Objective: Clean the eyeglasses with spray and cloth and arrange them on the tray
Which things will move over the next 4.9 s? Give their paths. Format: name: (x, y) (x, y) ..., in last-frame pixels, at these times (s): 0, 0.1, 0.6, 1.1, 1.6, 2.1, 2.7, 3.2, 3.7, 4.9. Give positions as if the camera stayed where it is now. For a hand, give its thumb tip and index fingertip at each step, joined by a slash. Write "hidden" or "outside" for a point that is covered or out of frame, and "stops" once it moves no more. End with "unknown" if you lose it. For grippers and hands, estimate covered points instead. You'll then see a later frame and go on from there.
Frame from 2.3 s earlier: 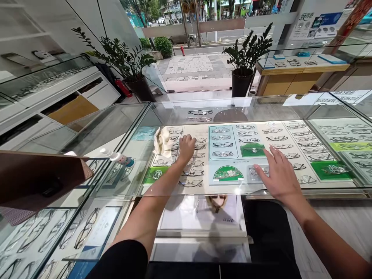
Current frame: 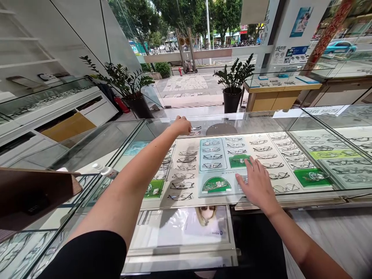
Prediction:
dark thin-framed eyeglasses: (194, 128) (194, 129) (190, 140) (184, 238) (191, 206) (190, 160) (188, 144) (189, 144) (187, 140) (189, 143)
left hand: (191, 135)/(189, 134) (191, 135)/(189, 134) (186, 143)/(185, 143) (176, 239)/(170, 240) (186, 205)/(186, 209) (185, 162)/(189, 162) (186, 147)/(188, 150) (188, 150)/(189, 151) (188, 147)/(190, 144) (194, 146)/(192, 148)

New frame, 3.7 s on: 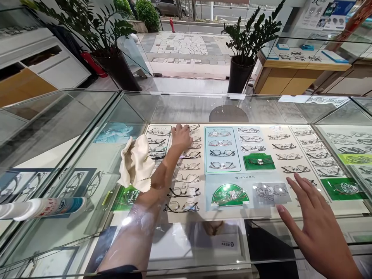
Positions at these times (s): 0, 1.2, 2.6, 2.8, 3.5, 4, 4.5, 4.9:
thin metal-framed eyeglasses with tag: (143, 177) (143, 177) (143, 177) (143, 177) (150, 182) (155, 185) outside (207, 193)
left hand: (189, 137)/(191, 132) (198, 137)/(194, 138) outside outside/(69, 259) outside/(61, 248) (68, 276)/(65, 244) outside/(64, 243) outside/(61, 244)
right hand: (281, 206)/(286, 180) (281, 206)/(286, 179) outside outside (137, 210)/(141, 204) (136, 201)/(141, 200) outside (179, 241)/(185, 244)

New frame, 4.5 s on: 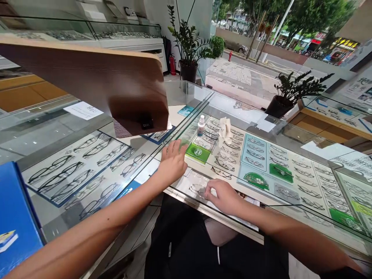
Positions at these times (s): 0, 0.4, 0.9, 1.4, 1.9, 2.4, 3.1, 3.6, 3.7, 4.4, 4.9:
thin metal-framed eyeglasses with tag: (199, 191) (254, 164) stops
thin-rimmed eyeglasses: (206, 139) (206, 139) (206, 139) (206, 139) (207, 140) (208, 141) (197, 175) (226, 177) (240, 157) (256, 153) (255, 155)
right hand: (206, 192)/(208, 197) (250, 162)/(252, 165) (252, 163)/(253, 165) (204, 162)/(203, 164) unknown

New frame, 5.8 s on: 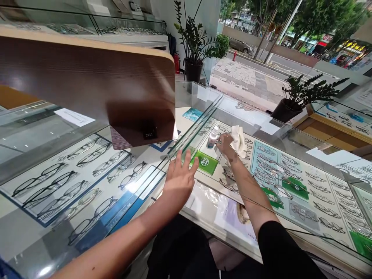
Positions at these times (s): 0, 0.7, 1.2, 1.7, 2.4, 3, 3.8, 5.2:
black-framed eyeglasses: (221, 143) (219, 145) (212, 152) (210, 194) (292, 154) (277, 151) hidden (274, 152)
right hand: (219, 143)/(219, 141) (211, 140)/(213, 138) (210, 150)/(212, 152) (209, 196)/(214, 196) (290, 156)/(292, 158) (274, 150)/(274, 151) (266, 161)/(259, 162) unknown

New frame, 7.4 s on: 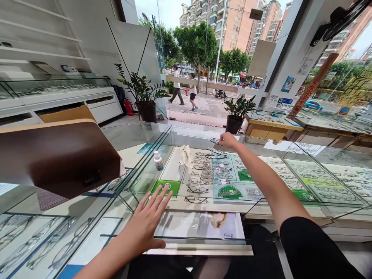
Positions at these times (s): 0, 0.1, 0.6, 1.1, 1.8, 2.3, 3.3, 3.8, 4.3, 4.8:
thin metal-framed eyeglasses with tag: (221, 181) (221, 181) (221, 181) (221, 181) (221, 181) (221, 181) (218, 179) (224, 139) (224, 142) (224, 147)
left hand: (169, 243)/(173, 194) (170, 235)/(173, 192) (171, 212)/(170, 188) (166, 205)/(171, 187) (169, 197)/(167, 189) (172, 190)/(175, 188) (215, 178)/(215, 181) (230, 137)/(224, 141) (228, 142)/(224, 145) (225, 140)/(222, 143)
right hand: (219, 143)/(221, 143) (217, 144)/(220, 143) (216, 148)/(219, 146) (233, 153)/(233, 152) (238, 156)/(237, 154) (237, 153)/(236, 151) (239, 153)/(237, 152) (236, 140)/(233, 144) (229, 144)/(228, 149) (232, 142)/(230, 147)

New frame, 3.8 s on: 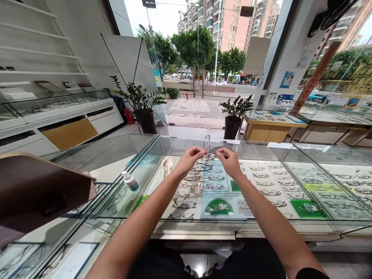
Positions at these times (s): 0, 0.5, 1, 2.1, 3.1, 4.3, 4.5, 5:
thin metal-framed eyeglasses with tag: (208, 151) (208, 154) (209, 160) (208, 153) (211, 158) (211, 158) (207, 161) (206, 165)
small white spray bottle: (130, 181) (130, 181) (130, 181) (130, 181) (130, 181) (193, 157) (195, 160) (200, 163)
left hand: (207, 153)/(204, 155) (208, 157)/(206, 158) (204, 154)/(204, 156) (206, 157)/(206, 158) (209, 161)/(212, 162) (188, 143)/(194, 162) (191, 147)/(195, 167) (204, 153)/(199, 169)
right hand: (217, 153)/(216, 157) (209, 159)/(210, 163) (213, 156)/(213, 161) (215, 160)/(218, 147) (210, 162)/(209, 161) (212, 159)/(210, 162) (208, 162)/(206, 169) (206, 165)/(203, 172)

